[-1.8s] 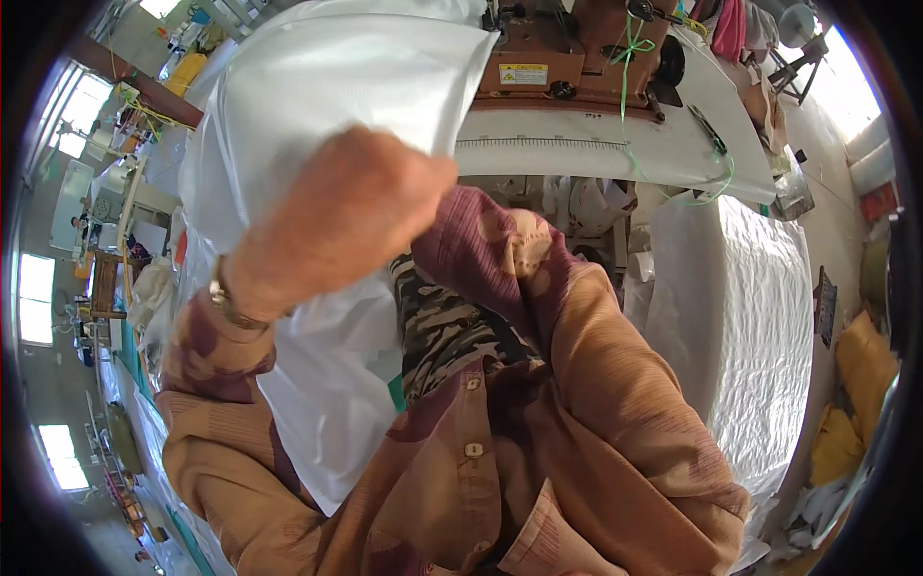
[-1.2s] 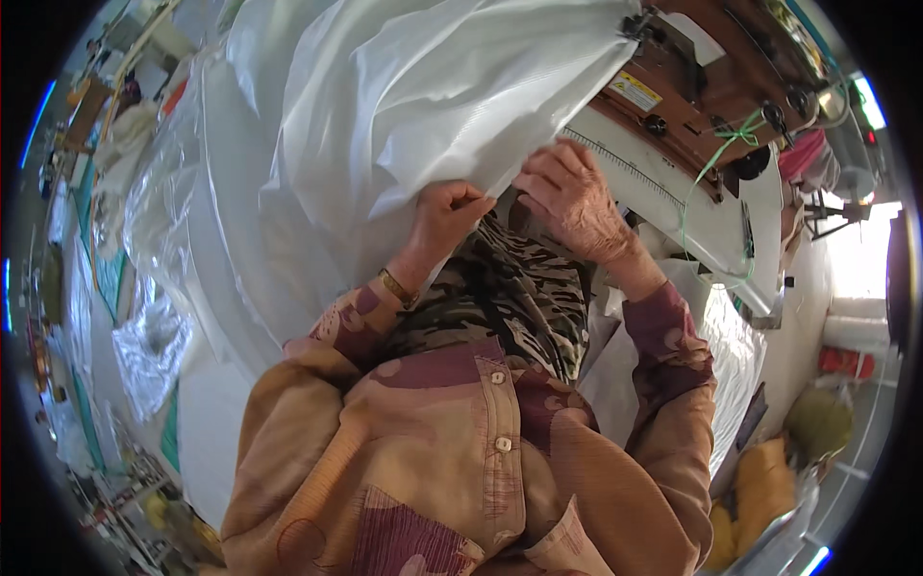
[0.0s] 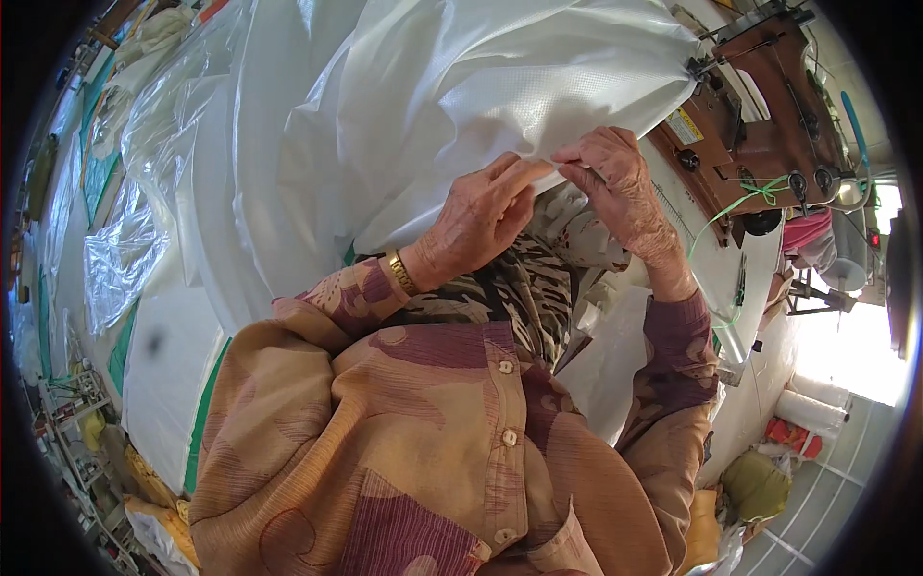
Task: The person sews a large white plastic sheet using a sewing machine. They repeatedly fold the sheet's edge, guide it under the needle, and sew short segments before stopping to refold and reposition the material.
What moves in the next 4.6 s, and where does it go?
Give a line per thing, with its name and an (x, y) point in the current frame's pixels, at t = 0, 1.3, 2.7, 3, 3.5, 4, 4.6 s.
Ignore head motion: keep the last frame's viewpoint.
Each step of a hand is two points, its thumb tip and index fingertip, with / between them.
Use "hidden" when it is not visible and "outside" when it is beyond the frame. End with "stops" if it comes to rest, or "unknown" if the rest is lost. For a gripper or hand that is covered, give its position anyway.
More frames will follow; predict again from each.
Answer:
large white plastic sheet: (404, 122) (490, 36) (489, 31) (494, 26) (496, 24) (495, 13) (497, 7)
left hand: (531, 192)/(552, 166) (574, 187)/(570, 185) (628, 126)/(640, 117) (629, 121)/(642, 112) (628, 123)/(643, 113) (633, 117)/(644, 109) (636, 116)/(645, 109)
right hand: (568, 168)/(561, 160) (643, 123)/(655, 111) (672, 121)/(682, 91) (674, 124)/(683, 96) (661, 117)/(685, 88) stops

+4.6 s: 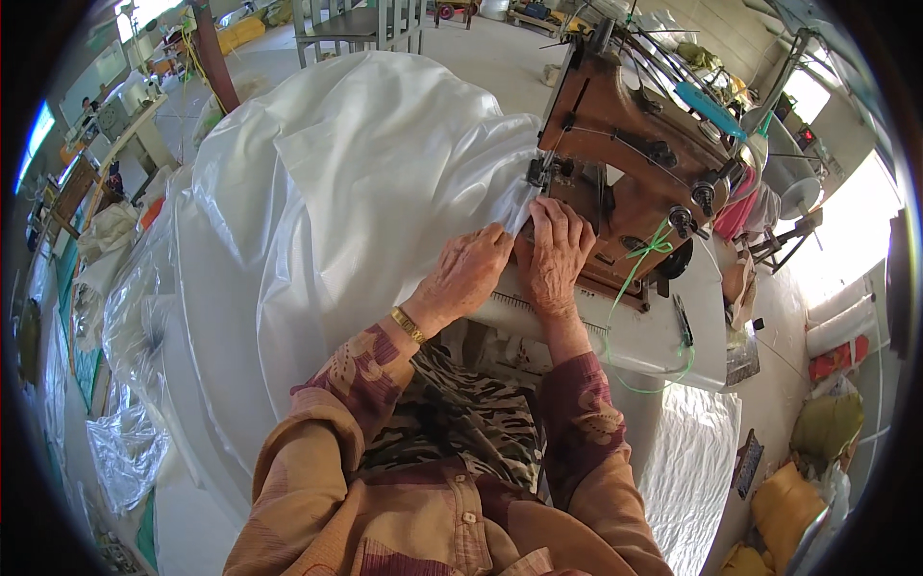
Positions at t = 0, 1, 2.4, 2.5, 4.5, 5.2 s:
large white plastic sheet: (346, 216) (339, 216) (312, 262) (316, 264) (172, 215) (271, 347)
left hand: (499, 255)/(505, 244) (375, 172)/(366, 174) (226, 302)/(228, 283) (238, 314)/(241, 291) unknown
right hand: (524, 236)/(537, 202) (577, 32)/(602, 36) (404, 349)/(413, 322) (398, 344)/(404, 318) (260, 344)/(247, 302) (424, 385)/(411, 400)

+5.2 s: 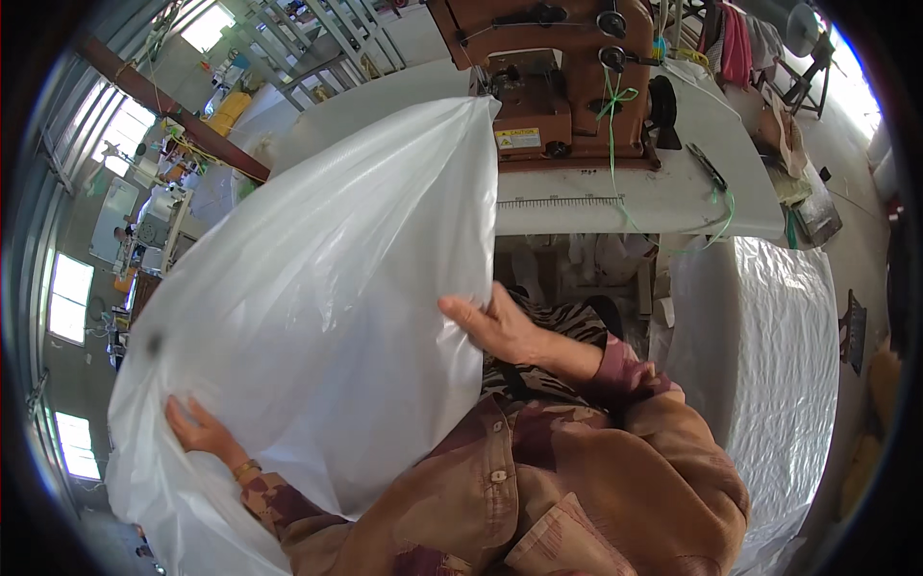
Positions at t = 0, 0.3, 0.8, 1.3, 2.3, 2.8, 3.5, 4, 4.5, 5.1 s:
large white plastic sheet: (325, 317) (360, 315) (362, 308) (364, 314) (357, 311) (361, 305) (372, 289) (385, 286) (373, 277) (378, 276)
left hand: (186, 397)/(173, 397) (314, 404)/(306, 398) (425, 283)/(424, 263) (402, 258)/(395, 237) (406, 239)/(406, 250) (445, 255)/(443, 264) (421, 237)/(415, 235) (450, 254)/(444, 257) (459, 261)/(450, 261) (437, 183)/(434, 176)
right hand: (437, 296)/(440, 318) (466, 286)/(482, 274) (480, 225)/(508, 235) (503, 246)/(513, 239) (463, 252)/(462, 258) (444, 283)/(454, 281) (399, 266)/(394, 239) (494, 268)/(507, 269) (451, 311)/(462, 307) (491, 219)/(488, 206)

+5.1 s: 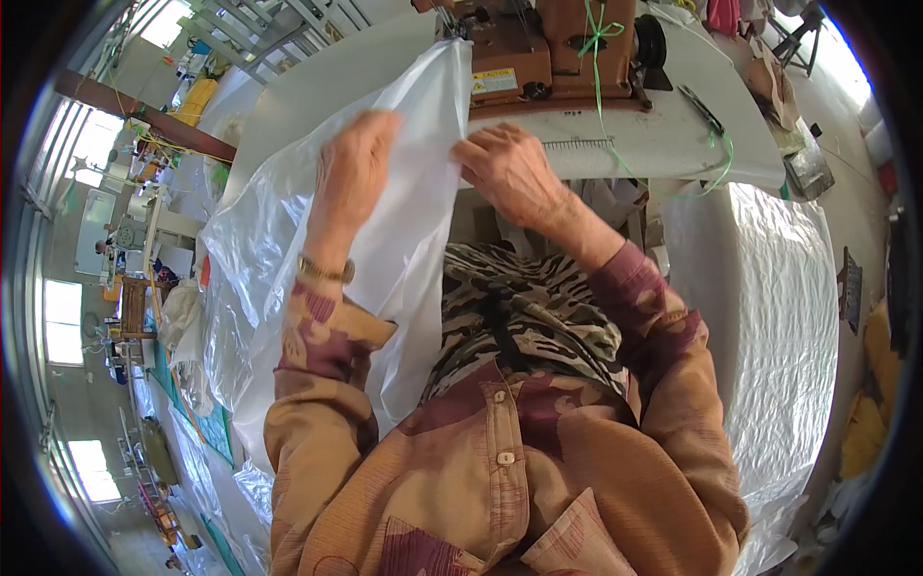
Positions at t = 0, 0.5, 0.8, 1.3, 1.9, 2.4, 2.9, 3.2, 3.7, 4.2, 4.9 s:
large white plastic sheet: (346, 245) (348, 227) (331, 226) (322, 228) (322, 241) (334, 247) (342, 248) (339, 264) (338, 278) (337, 268) (334, 266)
left hand: (401, 136)/(398, 129) (366, 73)/(365, 68) (468, 78)/(452, 58) (444, 68)/(447, 51) (443, 66)/(453, 57) (445, 65)/(453, 62) (451, 70)/(452, 64) (443, 81)/(438, 61) (452, 79)/(453, 60) (454, 83)/(454, 57) (457, 84)/(455, 76)
right hand: (466, 170)/(462, 155) (486, 174)/(476, 166) (463, 178)/(458, 165) (466, 158)/(454, 135) (474, 95)/(476, 44) (468, 86)/(471, 42) (463, 80)/(457, 39) (469, 77)/(459, 40) (480, 79)/(464, 42) (485, 77)/(461, 39) (488, 77)/(461, 39)

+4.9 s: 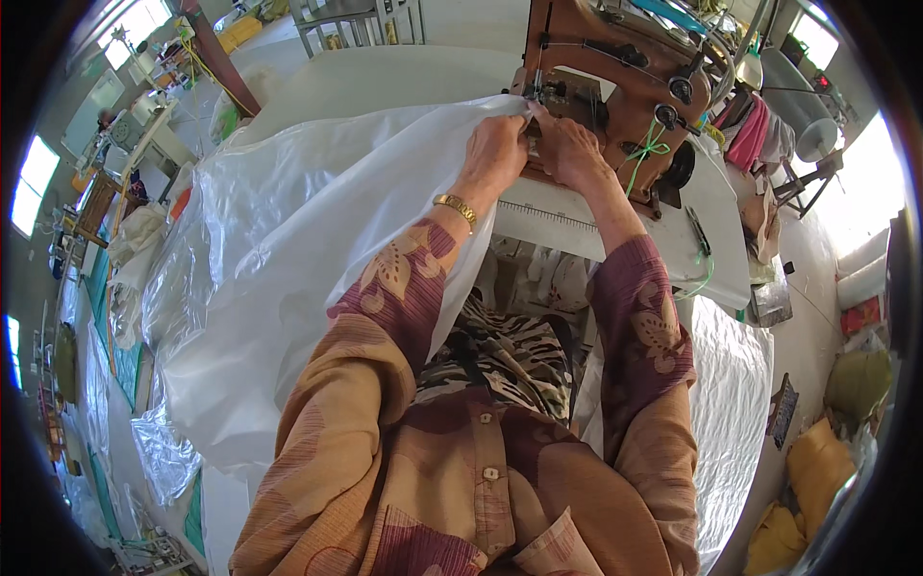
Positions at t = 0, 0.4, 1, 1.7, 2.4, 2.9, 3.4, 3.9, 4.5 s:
left hand: (519, 139)/(519, 131) (525, 136)/(527, 130) (521, 136)/(528, 123) (528, 147)/(530, 131) (525, 147)/(527, 132) (521, 145)/(527, 122) (529, 147)/(530, 119) (522, 147)/(527, 117) (516, 206)/(510, 201)
right hand: (545, 144)/(537, 102) (544, 146)/(538, 103) (542, 153)/(535, 104) (544, 150)/(540, 106) (537, 158)/(544, 106) (536, 147)/(537, 101) (544, 6)/outside (528, 4)/outside (525, 178)/(519, 148)

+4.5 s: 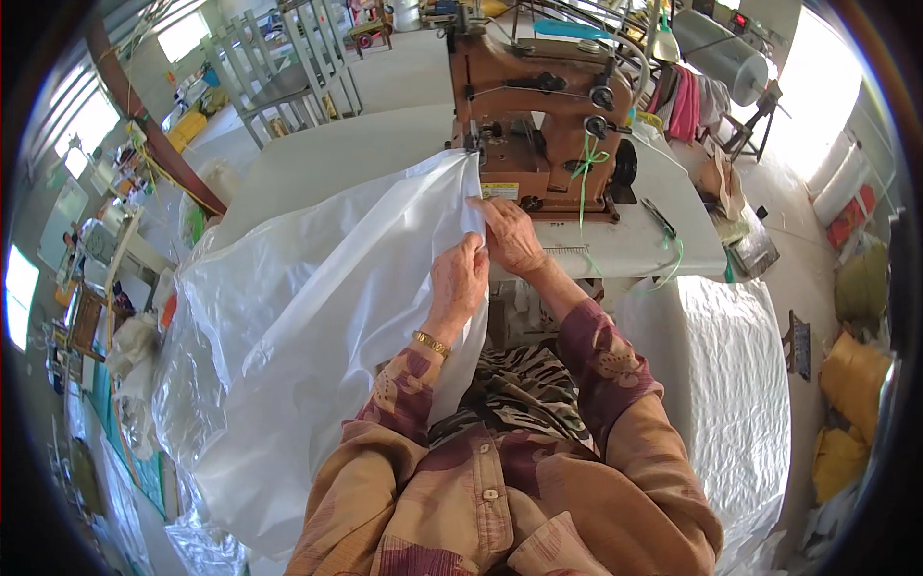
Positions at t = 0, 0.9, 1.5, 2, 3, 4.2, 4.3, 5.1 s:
large white plastic sheet: (332, 324) (340, 333) (348, 359) (350, 348) (363, 352) (342, 354) (343, 354) (329, 321)
left hand: (484, 252)/(477, 249) (477, 281)/(463, 283) (402, 373)/(399, 365) (394, 364)/(390, 356) (420, 377)/(423, 384) (445, 393)/(445, 387) (445, 391)/(444, 387) (387, 372)/(389, 371)
right hand: (485, 224)/(473, 198) (493, 262)/(501, 250) (500, 378)/(502, 382) (460, 327)/(470, 303) (423, 453)/(425, 440) (457, 425)/(462, 415) (456, 426)/(460, 416) (352, 353)/(345, 348)

